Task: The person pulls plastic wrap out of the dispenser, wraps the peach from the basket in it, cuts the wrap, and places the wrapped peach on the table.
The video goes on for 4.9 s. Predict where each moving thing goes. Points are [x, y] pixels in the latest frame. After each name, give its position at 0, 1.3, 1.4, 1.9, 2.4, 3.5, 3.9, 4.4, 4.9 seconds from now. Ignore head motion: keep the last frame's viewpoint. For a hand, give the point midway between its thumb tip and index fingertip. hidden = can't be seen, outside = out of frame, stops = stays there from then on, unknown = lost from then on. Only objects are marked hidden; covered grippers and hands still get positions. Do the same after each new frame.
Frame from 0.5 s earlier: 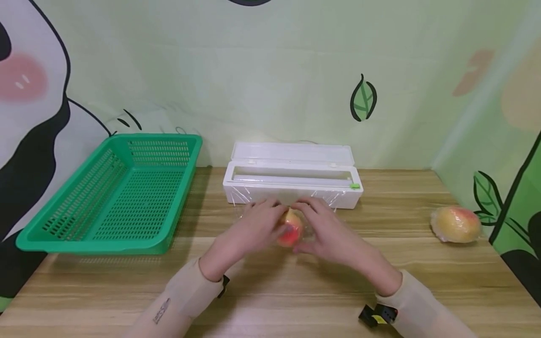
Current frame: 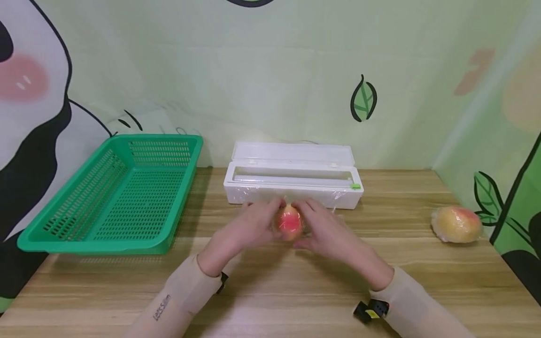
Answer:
yellow-red peach: [289, 223] [289, 208] [290, 208] [292, 203] [292, 199] [293, 188] stops
clear plastic wrap sheet: [292, 200] [289, 194] [290, 195] [294, 195] [293, 195] [292, 189] [276, 190] stops
left hand: [283, 217] [275, 201] [278, 204] [283, 207] [284, 200] [286, 188] [252, 166] [248, 176] [237, 184]
right hand: [287, 222] [288, 205] [288, 204] [291, 196] [291, 193] [292, 189] [291, 189] [292, 188] [295, 184]

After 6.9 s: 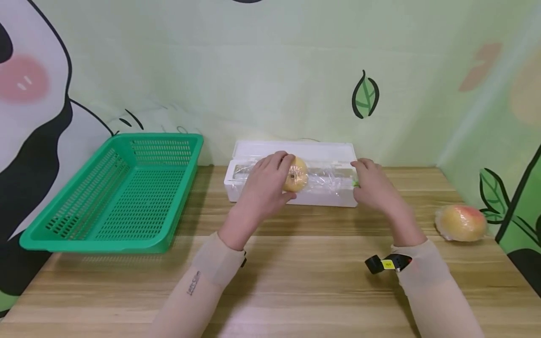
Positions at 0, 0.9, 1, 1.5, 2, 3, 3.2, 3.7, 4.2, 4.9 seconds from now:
yellow-red peach: [294, 175] [296, 172] [297, 172] [296, 172] [296, 172] [295, 179] [295, 181] [294, 187] [293, 201] [292, 212]
clear plastic wrap sheet: [308, 177] [308, 175] [309, 175] [308, 174] [307, 175] [305, 181] [305, 183] [303, 189] [302, 201] [303, 210]
left hand: [289, 177] [291, 174] [291, 173] [290, 172] [290, 172] [289, 180] [289, 181] [288, 187] [289, 202] [289, 214]
right hand: [346, 173] [335, 181] [335, 181] [331, 181] [327, 181] [332, 181] [333, 181] [341, 181] [342, 176] [337, 181]

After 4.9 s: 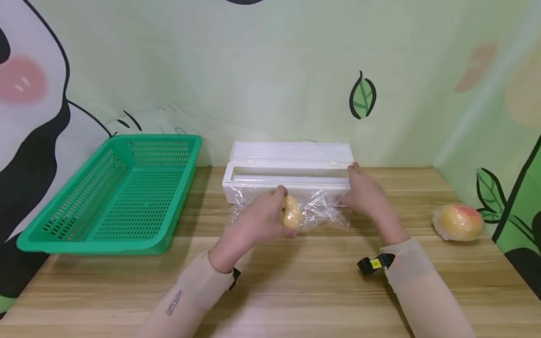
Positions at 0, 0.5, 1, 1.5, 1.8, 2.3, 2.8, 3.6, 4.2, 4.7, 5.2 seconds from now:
clear plastic wrap sheet: [302, 209] [301, 210] [302, 211] [302, 212] [303, 214] [302, 213] [304, 213] [324, 214] stops
left hand: [288, 214] [288, 213] [287, 213] [283, 213] [283, 214] [283, 214] [287, 208] [320, 197] [335, 180] [340, 179] [352, 183]
right hand: [335, 181] [329, 206] [330, 209] [336, 198] [325, 202] [333, 207] [348, 177] [341, 179] [341, 183] stops

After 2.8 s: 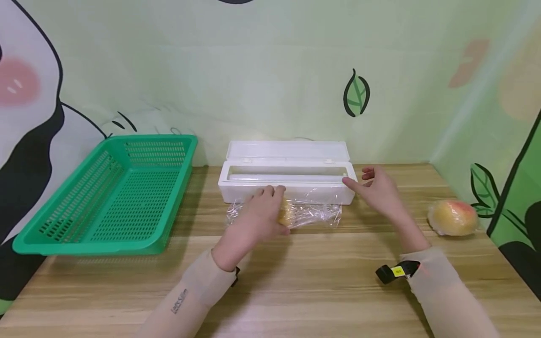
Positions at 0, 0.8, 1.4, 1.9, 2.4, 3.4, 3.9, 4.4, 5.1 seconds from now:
clear plastic wrap sheet: [298, 211] [318, 212] stops
left hand: [283, 207] [316, 195] [331, 178] [336, 176] [348, 180] [341, 179] [336, 178] [333, 175] [289, 175]
right hand: [344, 175] [337, 177] stops

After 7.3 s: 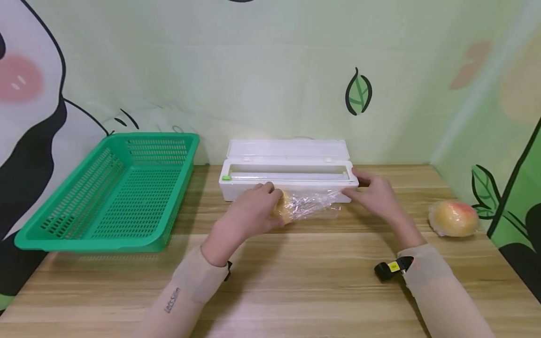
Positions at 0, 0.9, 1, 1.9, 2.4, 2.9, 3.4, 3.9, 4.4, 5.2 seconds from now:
yellow-red peach: [282, 207] [286, 211] [288, 212] [292, 222] [291, 223] [290, 223] [291, 223] [293, 214] [295, 205] [294, 203]
clear plastic wrap sheet: [298, 204] [297, 208] [298, 210] [290, 223] [285, 224] [285, 224] [287, 223] [290, 213] [292, 203] [293, 201]
left hand: [278, 209] [285, 207] [286, 208] [284, 207] [277, 200] [260, 227] [259, 224] [269, 206] [275, 188] [278, 183]
right hand: [338, 179] [336, 171] [327, 177] [291, 219] [289, 217] [289, 215] [290, 216] [292, 208] [293, 201] [292, 198]

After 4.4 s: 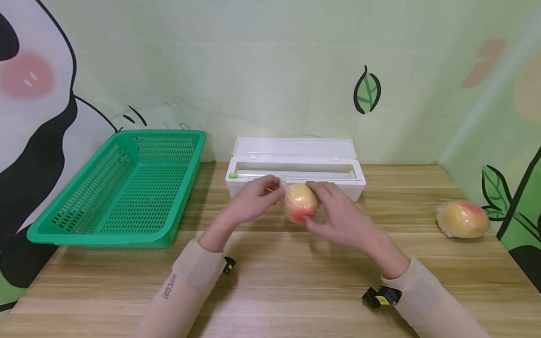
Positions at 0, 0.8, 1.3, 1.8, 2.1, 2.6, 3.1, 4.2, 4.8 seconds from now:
yellow-red peach: [301, 204] [300, 201] [300, 200] [290, 186] [292, 182] [297, 182] [302, 184] [309, 190] [307, 191]
clear plastic wrap sheet: [298, 202] [299, 199] [300, 199] [299, 187] [299, 182] [302, 181] [306, 182] [309, 189] [307, 190]
left hand: [281, 186] [284, 181] [298, 197] [288, 181] [288, 177] [292, 177] [297, 180] [303, 188] [301, 188]
right hand: [299, 199] [298, 196] [299, 195] [317, 182] [304, 192] [310, 183] [316, 179] [317, 180] [305, 185]

